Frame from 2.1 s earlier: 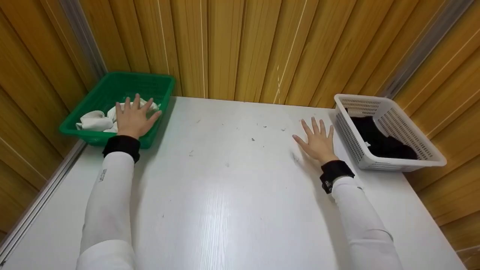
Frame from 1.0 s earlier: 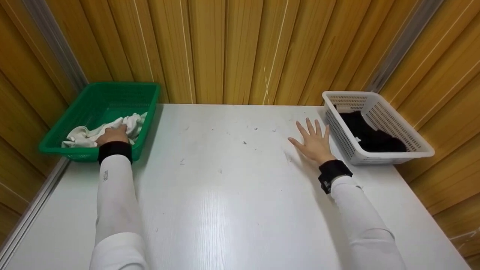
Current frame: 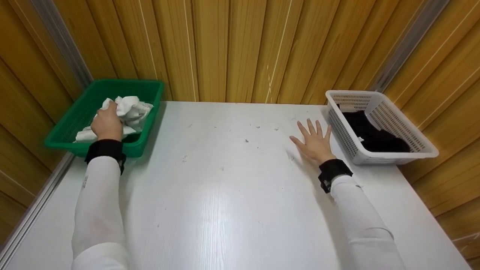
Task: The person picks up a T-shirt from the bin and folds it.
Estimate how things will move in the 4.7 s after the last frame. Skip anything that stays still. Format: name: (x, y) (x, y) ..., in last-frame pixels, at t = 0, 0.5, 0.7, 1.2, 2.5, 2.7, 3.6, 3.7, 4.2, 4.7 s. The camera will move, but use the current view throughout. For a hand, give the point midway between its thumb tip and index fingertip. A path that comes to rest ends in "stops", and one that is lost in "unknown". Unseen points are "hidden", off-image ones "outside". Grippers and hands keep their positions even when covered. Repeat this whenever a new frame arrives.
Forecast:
white T-shirt with black print: (125, 116) (135, 98) (150, 90) (214, 120) (237, 169) (237, 169) (238, 173) (238, 173) (241, 172) (241, 169)
left hand: (119, 112) (127, 94) (142, 87) (209, 118) (232, 160) (228, 160) (215, 172) (214, 172) (227, 174) (223, 175)

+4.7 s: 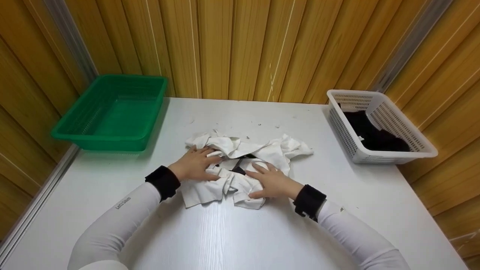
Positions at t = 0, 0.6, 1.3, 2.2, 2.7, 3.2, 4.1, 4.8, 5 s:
white T-shirt with black print: (241, 165) (241, 159) (243, 162) (251, 157) (251, 159) (250, 161) (244, 162) (245, 163) (248, 164)
left hand: (224, 171) (215, 162) (216, 175) (203, 166) (206, 186) (208, 200) (194, 151) (186, 165) (210, 165)
right hand: (251, 186) (282, 170) (269, 166) (284, 175) (285, 173) (283, 173) (296, 156) (294, 156) (281, 166)

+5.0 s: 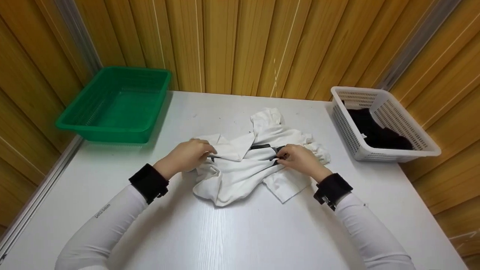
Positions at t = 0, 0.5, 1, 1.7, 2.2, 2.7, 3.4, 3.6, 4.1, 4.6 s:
white T-shirt with black print: (251, 159) (252, 161) (252, 159) (252, 159) (254, 158) (250, 158) (248, 159) (248, 160) (251, 168) (250, 169)
left hand: (213, 159) (215, 165) (195, 151) (215, 177) (198, 163) (178, 193) (203, 161) (201, 162) (206, 143) (212, 143)
right hand: (283, 161) (287, 168) (292, 170) (278, 177) (279, 178) (278, 173) (292, 153) (293, 153) (295, 139) (293, 140)

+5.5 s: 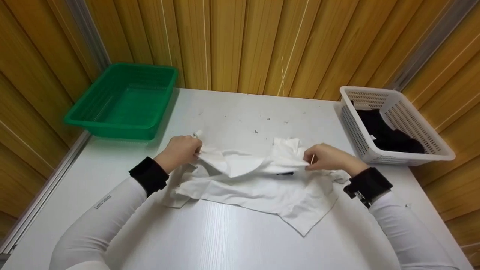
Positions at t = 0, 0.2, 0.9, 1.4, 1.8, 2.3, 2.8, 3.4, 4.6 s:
left hand: (200, 156) (201, 165) (218, 167) (210, 161) (205, 160) (203, 160) (205, 160) (197, 127) (190, 167)
right hand: (311, 170) (305, 179) (281, 151) (286, 152) (285, 153) (290, 147) (291, 141) (300, 156) (310, 186)

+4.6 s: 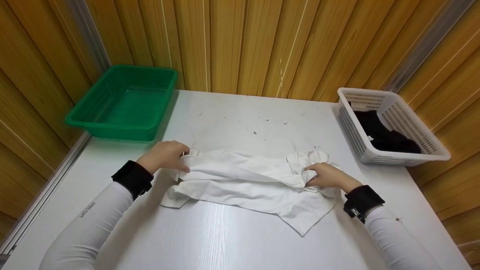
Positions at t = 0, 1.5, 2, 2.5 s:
left hand: (190, 168) (202, 182) (187, 184) unknown
right hand: (309, 186) (320, 187) (334, 186) unknown

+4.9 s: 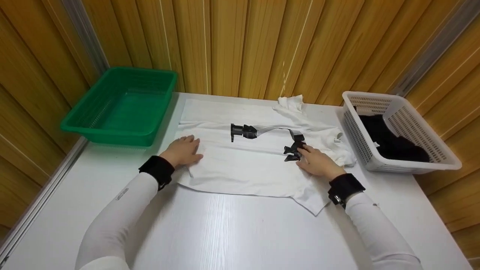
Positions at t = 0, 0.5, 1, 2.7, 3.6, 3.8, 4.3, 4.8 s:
left hand: (205, 151) (212, 169) (209, 160) (209, 168) (205, 170) (203, 173) (211, 159) unknown
right hand: (301, 157) (294, 178) (291, 175) unknown

